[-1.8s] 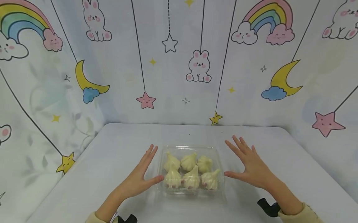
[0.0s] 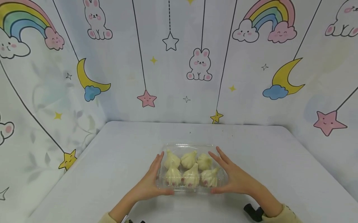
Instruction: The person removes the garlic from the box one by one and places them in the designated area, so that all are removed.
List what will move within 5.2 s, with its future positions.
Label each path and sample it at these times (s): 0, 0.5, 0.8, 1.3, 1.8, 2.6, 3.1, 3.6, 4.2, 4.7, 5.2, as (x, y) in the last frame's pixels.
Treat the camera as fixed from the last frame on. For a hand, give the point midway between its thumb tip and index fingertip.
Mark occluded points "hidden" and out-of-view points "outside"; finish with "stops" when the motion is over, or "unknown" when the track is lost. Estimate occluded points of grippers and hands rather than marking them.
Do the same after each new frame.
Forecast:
clear plastic clamshell box: (191, 168) (190, 166) (190, 165) (189, 164) (189, 163) (190, 164) (190, 164) (189, 160) stops
left hand: (170, 172) (169, 168) (169, 167) (168, 166) (165, 165) (159, 163) (156, 162) (163, 164) (169, 164) stops
right hand: (212, 172) (210, 170) (210, 169) (211, 168) (211, 165) (213, 161) (216, 146) (215, 124) (215, 126) (213, 131) (213, 136)

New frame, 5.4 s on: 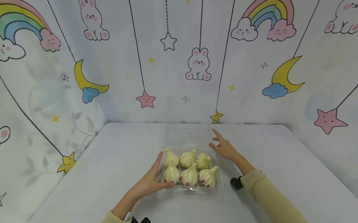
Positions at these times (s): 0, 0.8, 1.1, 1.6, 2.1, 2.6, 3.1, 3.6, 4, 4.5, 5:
right hand: (213, 137) (211, 140) (209, 142) (201, 148) (191, 152) (179, 154) (170, 158) (167, 155) (165, 156) (163, 158) (162, 158)

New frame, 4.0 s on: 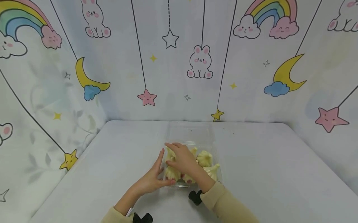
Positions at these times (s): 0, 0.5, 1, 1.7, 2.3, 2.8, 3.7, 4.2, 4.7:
garlic bulb: (172, 155) (171, 155) (170, 155) (170, 151) (171, 148) (174, 145) (186, 145) (193, 144) (205, 142)
right hand: (167, 153) (165, 156) (164, 156) (166, 150) (168, 147) (172, 144) (183, 143) (192, 142) (204, 140)

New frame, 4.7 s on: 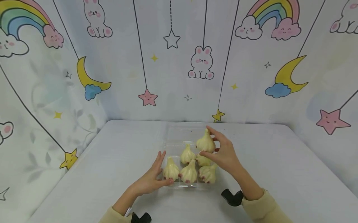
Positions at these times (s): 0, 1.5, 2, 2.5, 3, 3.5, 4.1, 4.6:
garlic bulb: (205, 143) (227, 144) (228, 147) (228, 149) stops
right hand: (205, 141) (228, 142) (230, 145) (229, 147) (228, 148) (228, 147) (230, 143) (227, 141)

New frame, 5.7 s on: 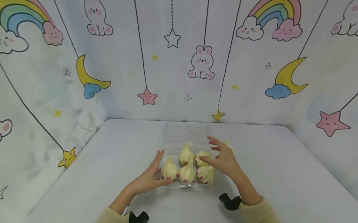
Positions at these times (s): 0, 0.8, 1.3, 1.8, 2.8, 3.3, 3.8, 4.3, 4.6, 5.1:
garlic bulb: (187, 155) (187, 155) (187, 155) (187, 155) (183, 155) (183, 153) (185, 151) (187, 152) (191, 149) (203, 147)
right hand: (205, 148) (191, 149) (186, 150) (182, 153) (180, 154) (181, 151) (183, 150) (186, 149) (191, 147) (204, 146)

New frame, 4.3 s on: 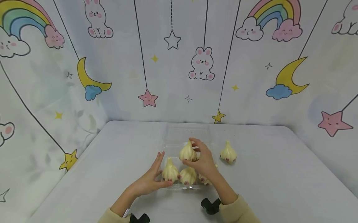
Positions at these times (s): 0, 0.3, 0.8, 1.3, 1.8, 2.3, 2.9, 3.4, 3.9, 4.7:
garlic bulb: (188, 153) (192, 151) (203, 148) (214, 147) (232, 144) (241, 144) (247, 146) (247, 149) (246, 152) (245, 153)
right hand: (187, 150) (191, 148) (205, 147) (216, 146) (234, 142) (244, 142) (250, 144) (250, 148) (248, 150) (246, 152)

